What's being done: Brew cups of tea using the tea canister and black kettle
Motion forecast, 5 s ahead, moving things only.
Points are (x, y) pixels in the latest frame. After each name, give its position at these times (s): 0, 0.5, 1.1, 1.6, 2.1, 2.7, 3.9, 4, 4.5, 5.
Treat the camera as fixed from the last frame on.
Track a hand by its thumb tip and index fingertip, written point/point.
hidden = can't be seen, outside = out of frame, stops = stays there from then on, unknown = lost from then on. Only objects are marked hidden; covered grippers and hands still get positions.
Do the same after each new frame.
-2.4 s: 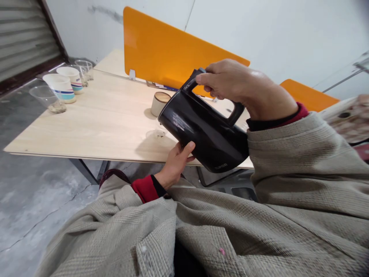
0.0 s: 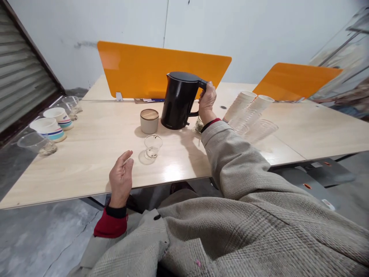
left hand: (131, 158)/(130, 152) (137, 153)/(129, 143) (145, 157)/(142, 147) (146, 158)/(141, 147) stops

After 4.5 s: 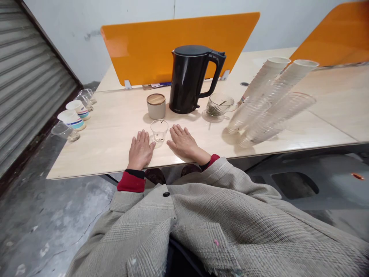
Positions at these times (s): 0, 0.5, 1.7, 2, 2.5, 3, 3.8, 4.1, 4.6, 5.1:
small gold spoon: (221, 104) (221, 104) (221, 104) (221, 104) (226, 99) (192, 103) (162, 128) (161, 127) (174, 114) (219, 101)
right hand: (168, 142)/(171, 129) (168, 141)/(171, 129) (170, 138)/(173, 126) (215, 110)/(229, 98) (229, 95)/(222, 95) (219, 101)/(211, 101) (164, 118)/(165, 126) (166, 117)/(166, 124) (196, 105)/(190, 109) (226, 96)/(218, 97)

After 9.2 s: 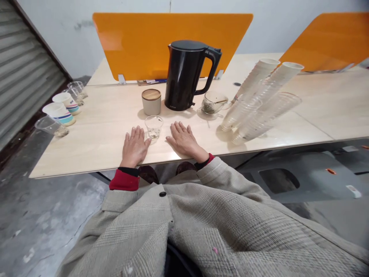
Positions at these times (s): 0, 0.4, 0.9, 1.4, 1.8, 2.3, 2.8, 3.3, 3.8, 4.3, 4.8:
clear plastic cup: (154, 128) (154, 128) (154, 128) (154, 128) (154, 128) (154, 128) (154, 128) (154, 128) (154, 128) (154, 130) (133, 140)

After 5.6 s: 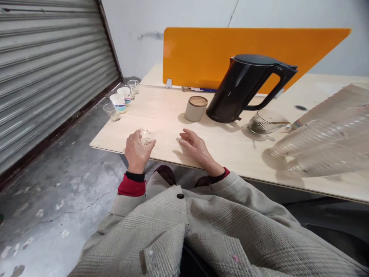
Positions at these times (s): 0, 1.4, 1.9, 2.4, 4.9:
clear plastic cup: (146, 137) (153, 141) (120, 133) (125, 140) (104, 124)
left hand: (153, 141)/(144, 134) (158, 146)/(148, 131) (128, 137)/(116, 132) (133, 142)/(124, 139) (112, 127)/(100, 122)
right hand: (179, 140)/(180, 129) (183, 140)/(175, 128) (205, 140)/(204, 137) (204, 143)/(201, 139) (198, 144)/(197, 143)

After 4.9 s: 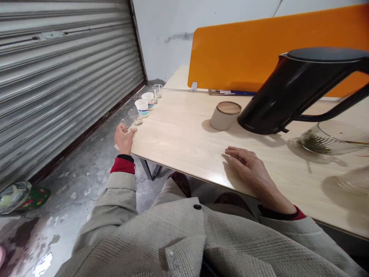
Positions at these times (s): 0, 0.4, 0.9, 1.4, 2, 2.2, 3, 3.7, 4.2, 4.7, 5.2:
clear plastic cup: hidden hidden hidden hidden hidden hidden outside outside outside (254, 139) (222, 136)
left hand: (134, 129)/(124, 124) (135, 129)/(124, 122) (135, 129)/(124, 122) (136, 129)/(123, 122) (144, 146)/(131, 138) (187, 157)/(186, 147) (213, 155)/(210, 149) (209, 157)/(209, 151) (209, 157)/(210, 151) (207, 155)/(207, 149) (208, 156)/(207, 149)
right hand: (225, 157)/(223, 155) (225, 157)/(223, 156) (225, 157)/(222, 157) (226, 157)/(222, 157) (229, 157)/(225, 154) (239, 160)/(234, 155) outside outside outside (259, 141)/(253, 146) (224, 137)/(221, 143)

